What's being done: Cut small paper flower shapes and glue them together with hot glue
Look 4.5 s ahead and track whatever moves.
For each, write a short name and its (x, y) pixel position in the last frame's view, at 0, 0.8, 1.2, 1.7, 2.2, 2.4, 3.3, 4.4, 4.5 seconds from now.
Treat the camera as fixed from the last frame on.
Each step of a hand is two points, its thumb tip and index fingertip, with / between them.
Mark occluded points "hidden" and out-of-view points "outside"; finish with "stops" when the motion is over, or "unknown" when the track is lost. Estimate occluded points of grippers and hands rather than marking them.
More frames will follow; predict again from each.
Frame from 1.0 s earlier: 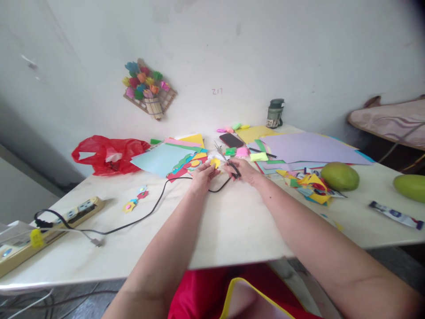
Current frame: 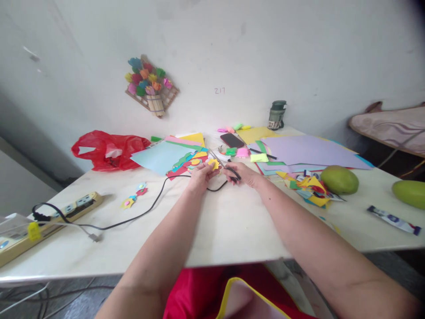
right hand: (220, 172)/(225, 174) (218, 173)/(223, 174) (218, 173)/(223, 174) (217, 173)/(223, 175) (217, 174)/(222, 175) (216, 173)/(222, 174) (223, 173)/(230, 176) (226, 178)/(234, 178) (226, 178)/(233, 178)

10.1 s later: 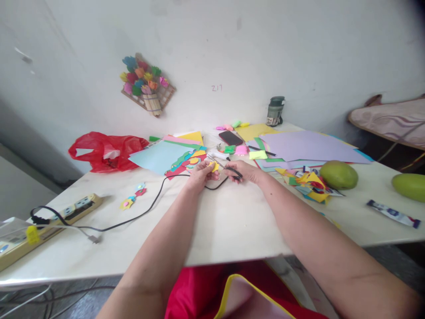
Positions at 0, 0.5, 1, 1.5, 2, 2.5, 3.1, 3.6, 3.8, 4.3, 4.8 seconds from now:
black-handled scissors: (223, 167) (223, 167) (223, 167) (226, 167) (227, 153) (225, 156) (228, 159) (226, 164) (225, 165) stops
left hand: (217, 164)/(213, 167) (217, 164)/(213, 167) (217, 165)/(213, 167) (218, 167)/(212, 167) (222, 171)/(215, 173) (222, 171)/(216, 172) (217, 164)/(212, 165) (214, 163)/(212, 164) stops
right hand: (220, 174)/(227, 175) (219, 174)/(226, 175) (220, 174)/(226, 175) (223, 174)/(230, 174) (223, 169)/(225, 159) (223, 168)/(222, 158) (224, 168)/(231, 169) (223, 171)/(230, 174) stops

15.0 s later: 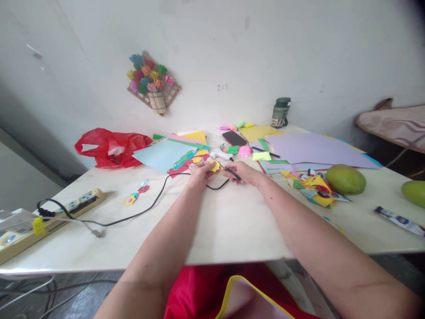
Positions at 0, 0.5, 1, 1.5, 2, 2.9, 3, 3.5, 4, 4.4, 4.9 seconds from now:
black-handled scissors: (224, 167) (224, 167) (224, 167) (224, 167) (228, 160) (233, 154) (232, 154) (236, 153) (232, 155) (231, 155) (230, 158)
left hand: (216, 163)/(210, 166) (215, 162)/(210, 166) (216, 163)/(210, 166) (216, 162)/(211, 166) (218, 165)/(215, 165) (223, 167)/(219, 168) (223, 167)/(217, 168) (221, 166)/(215, 165) (224, 169)/(218, 168) (223, 167)/(217, 168) (220, 162)/(214, 164)
right hand: (222, 176)/(225, 174) (221, 174)/(227, 175) (222, 174)/(228, 175) (223, 172)/(227, 175) (224, 173)/(228, 167) (227, 167)/(228, 157) (226, 167)/(228, 157) (228, 165)/(231, 156) (227, 168)/(228, 158) (225, 168)/(226, 159) (226, 170)/(227, 165)

